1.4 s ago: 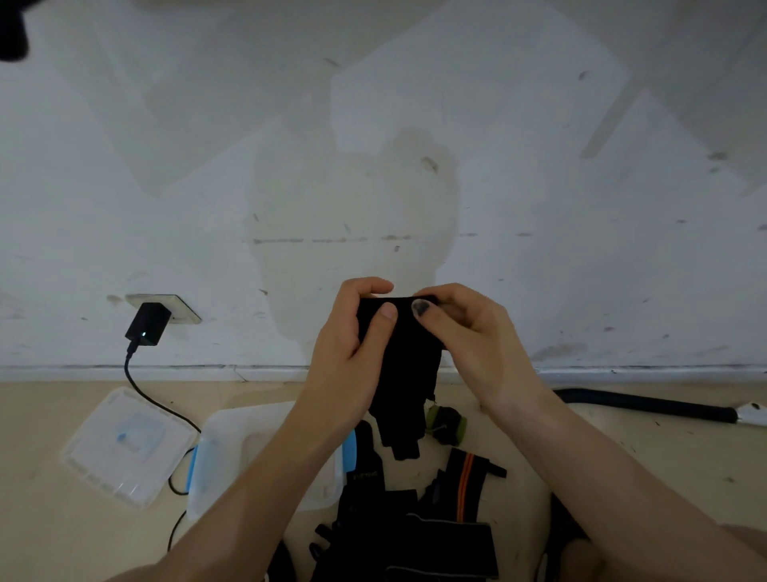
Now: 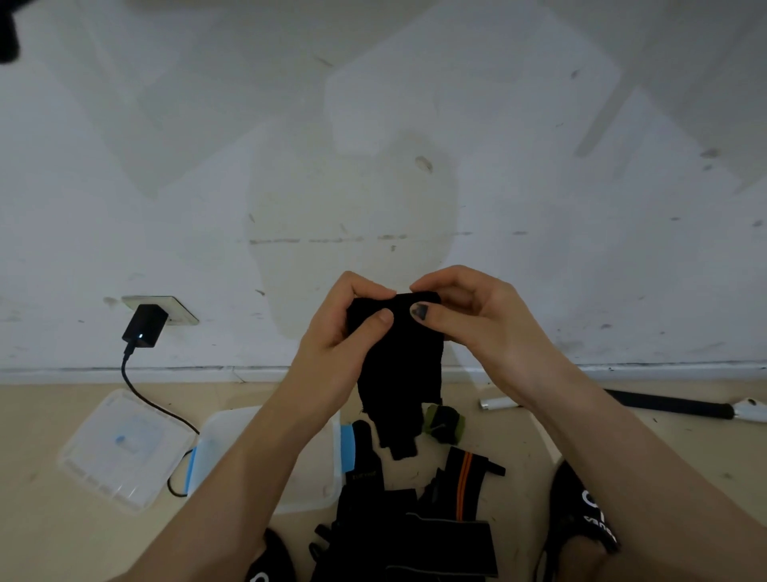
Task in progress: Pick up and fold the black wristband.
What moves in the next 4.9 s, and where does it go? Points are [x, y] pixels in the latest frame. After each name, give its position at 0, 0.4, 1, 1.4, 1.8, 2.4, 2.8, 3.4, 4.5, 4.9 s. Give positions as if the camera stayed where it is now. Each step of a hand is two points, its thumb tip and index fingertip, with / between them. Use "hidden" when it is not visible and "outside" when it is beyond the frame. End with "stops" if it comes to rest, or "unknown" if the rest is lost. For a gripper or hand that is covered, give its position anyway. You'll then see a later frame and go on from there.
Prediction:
black wristband with yellow lettering: [399, 358] [396, 367] [393, 373] [410, 368] [403, 363] [420, 371] [398, 362] [405, 366] [388, 374] [396, 370]
left hand: [386, 311]/[393, 305] [382, 314]/[391, 297] [382, 316]/[402, 307] [386, 318]/[406, 298] [388, 313]/[397, 304] [393, 303]/[395, 288] [385, 297]/[388, 296] [374, 289]/[385, 300] [374, 294]/[373, 307] [382, 302]/[375, 291]
right hand: [422, 307]/[414, 291] [418, 313]/[405, 307] [408, 307]/[390, 310] [414, 307]/[397, 304] [414, 319]/[412, 295] [415, 306]/[405, 292] [411, 316]/[402, 293] [407, 317]/[395, 296] [400, 322]/[391, 300] [401, 309]/[392, 302]

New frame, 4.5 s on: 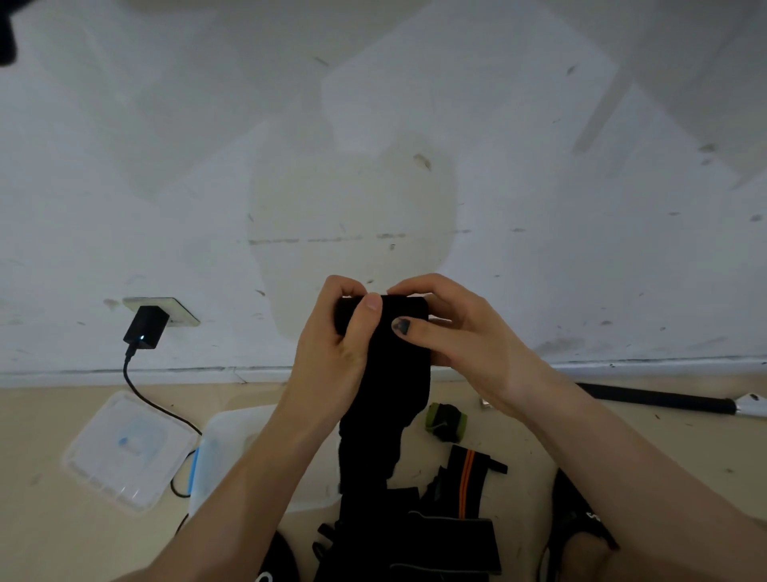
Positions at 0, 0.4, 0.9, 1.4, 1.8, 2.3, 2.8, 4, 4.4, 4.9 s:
black wristband with yellow lettering: [388, 372] [396, 368] [389, 366] [396, 371] [402, 363] [404, 364] [395, 362] [401, 366] [404, 361] [398, 359]
left hand: [374, 293]/[373, 306] [382, 301]/[375, 289] [372, 306]/[382, 296] [376, 300]/[388, 295] [382, 295]/[389, 295] [388, 303]/[393, 293] [378, 305]/[383, 297] [390, 314]/[392, 294] [379, 286]/[398, 295] [380, 310]/[382, 298]
right hand: [400, 320]/[391, 298] [401, 308]/[392, 300] [396, 309]/[388, 291] [401, 313]/[394, 294] [403, 305]/[402, 304] [410, 286]/[400, 293] [398, 312]/[399, 290] [403, 294]/[402, 305] [402, 305]/[406, 295] [404, 294]/[394, 303]

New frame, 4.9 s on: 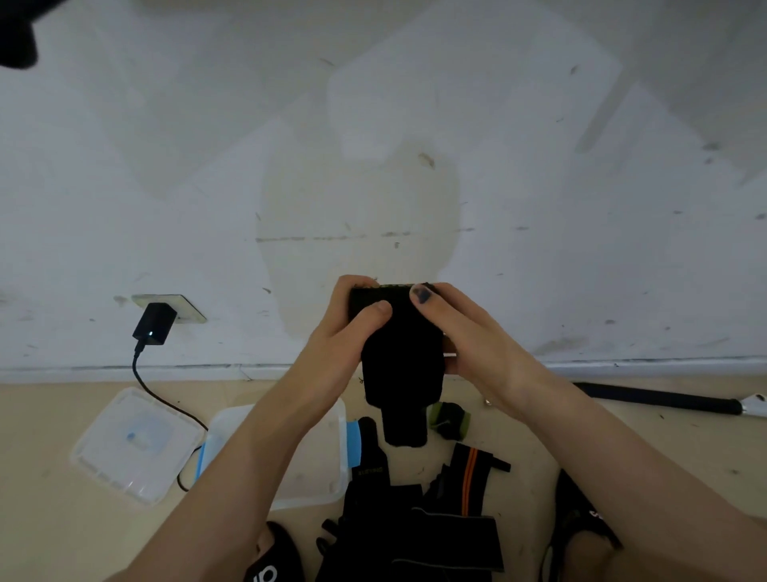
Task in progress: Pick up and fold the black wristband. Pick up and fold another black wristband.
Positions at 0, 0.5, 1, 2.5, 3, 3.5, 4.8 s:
black wristband with yellow lettering: [401, 354] [401, 360] [405, 352] [413, 359] [403, 362] [416, 370] [402, 401]
black wrist wrap with grey edging and stripes: [448, 541] [448, 541] [448, 541] [448, 541] [448, 541] [448, 541] [435, 529]
left hand: [384, 306]/[386, 295] [385, 290]/[392, 294] [394, 311]/[390, 280] [385, 324]/[415, 332] [386, 307]/[402, 337] [423, 338]/[413, 348] [414, 505]/[413, 481]
right hand: [408, 291]/[398, 300] [405, 314]/[403, 291] [405, 295]/[401, 294] [416, 321]/[406, 324] [415, 314]/[399, 320] [430, 316]/[414, 319] [399, 417]/[411, 388]

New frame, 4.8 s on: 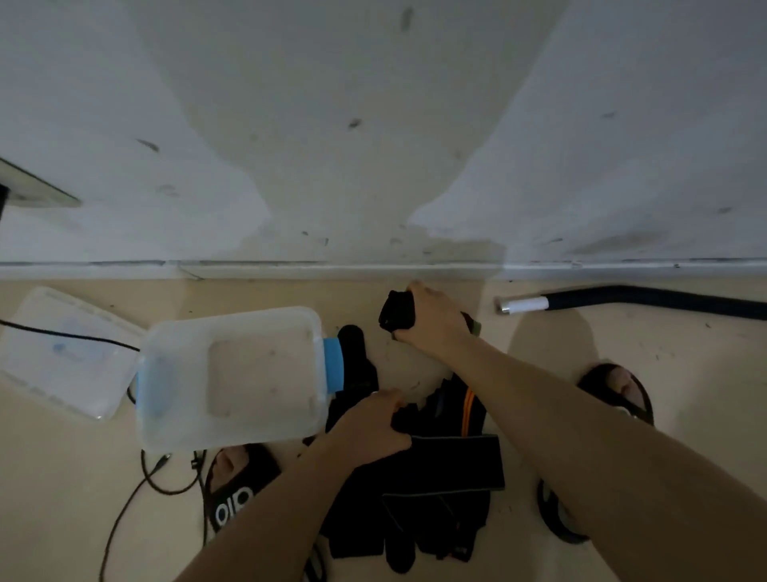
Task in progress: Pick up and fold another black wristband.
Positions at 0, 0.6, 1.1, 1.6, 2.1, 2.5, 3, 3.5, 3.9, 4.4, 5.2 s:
black wristband with yellow lettering: [397, 312] [411, 324] stops
green and black rolled wristband: [470, 324] [457, 336] [464, 345] stops
black wrist wrap with grey edging and stripes: [434, 464] [437, 463] [421, 470] [424, 505] [360, 574] [286, 577] [307, 541] outside [245, 558] [309, 546] [339, 538]
black wrist brace with velcro tab: hidden hidden hidden hidden hidden hidden [373, 452] [371, 499] [413, 519] [455, 529] [486, 540]
left hand: [410, 439]/[409, 407] [419, 447]/[415, 403] [404, 506]/[410, 433] [427, 580]/[413, 457] [358, 540]/[381, 465] [290, 534]/[324, 531] [297, 485]/[331, 497] [251, 470]/[271, 533] [247, 464]/[277, 447] [298, 517]/[321, 469] [367, 523]/[401, 433]
right hand: [392, 334]/[408, 297] [458, 348]/[454, 326] [451, 474]/[446, 452] [427, 488]/[429, 492] [395, 528]/[400, 543] [361, 497]/[371, 527] [379, 498]/[367, 432] [385, 517]/[395, 522] [412, 516]/[420, 516] [453, 519]/[420, 500] [489, 508]/[454, 508]

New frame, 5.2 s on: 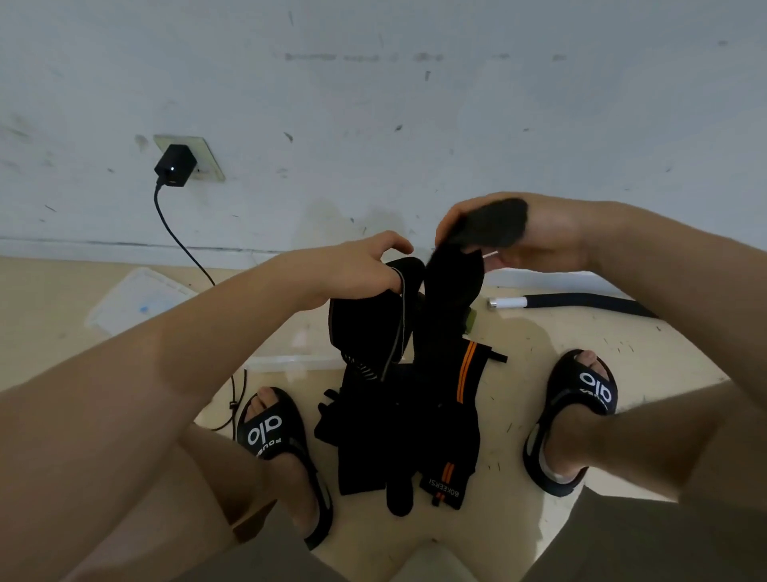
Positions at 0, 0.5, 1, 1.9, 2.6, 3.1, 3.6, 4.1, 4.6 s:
black wrist wrap with grey edging and stripes: [374, 318] [379, 305] [380, 311] [422, 363] [480, 351] [551, 462] [503, 413] stops
black wrist brace with velcro tab: [455, 270] [466, 262] [490, 301] [528, 422] [539, 382] [563, 474] hidden hidden hidden
black XTEP wristband: hidden hidden hidden hidden hidden [373, 392] [371, 385] [366, 379] [368, 367]
black XTEP wristband: [435, 402] [435, 402] [435, 402] [435, 402] [435, 402] [435, 402] [435, 402] [435, 396] [436, 383]
left hand: [394, 284]/[414, 252] [394, 262]/[404, 272] [401, 287]/[384, 308] [433, 305]/[424, 341] [477, 316]/[483, 321] [361, 395]/[359, 388] [376, 395]/[360, 352] [364, 393]/[351, 378] [375, 367]/[362, 366]
right hand: [456, 250]/[440, 245] [464, 231]/[443, 229] [483, 253]/[461, 256] [517, 386]/[519, 390] [481, 341]/[485, 308] [536, 449]/[534, 434] [454, 404]/[445, 390] [442, 406]/[426, 375] [445, 398]/[437, 391]

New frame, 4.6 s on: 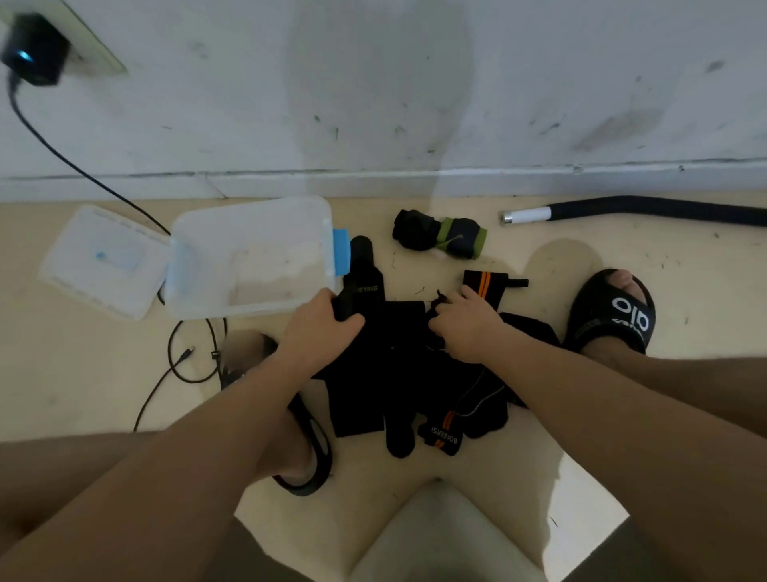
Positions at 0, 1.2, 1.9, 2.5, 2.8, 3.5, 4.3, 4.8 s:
black XTEP wristband: [351, 314] [336, 231] [304, 157] [231, 40] [211, 46] [278, 80] [271, 51] [335, 15]
black XTEP wristband: [437, 322] [453, 199] [426, 94] [367, 31] [461, 12] [450, 84] [426, 79] [487, 56]
left hand: [359, 314]/[344, 313] [409, 141]/[375, 153] [363, 59]/[352, 30] outside outside outside outside outside
right hand: [447, 340]/[438, 331] [416, 115]/[455, 113] outside outside outside outside outside outside

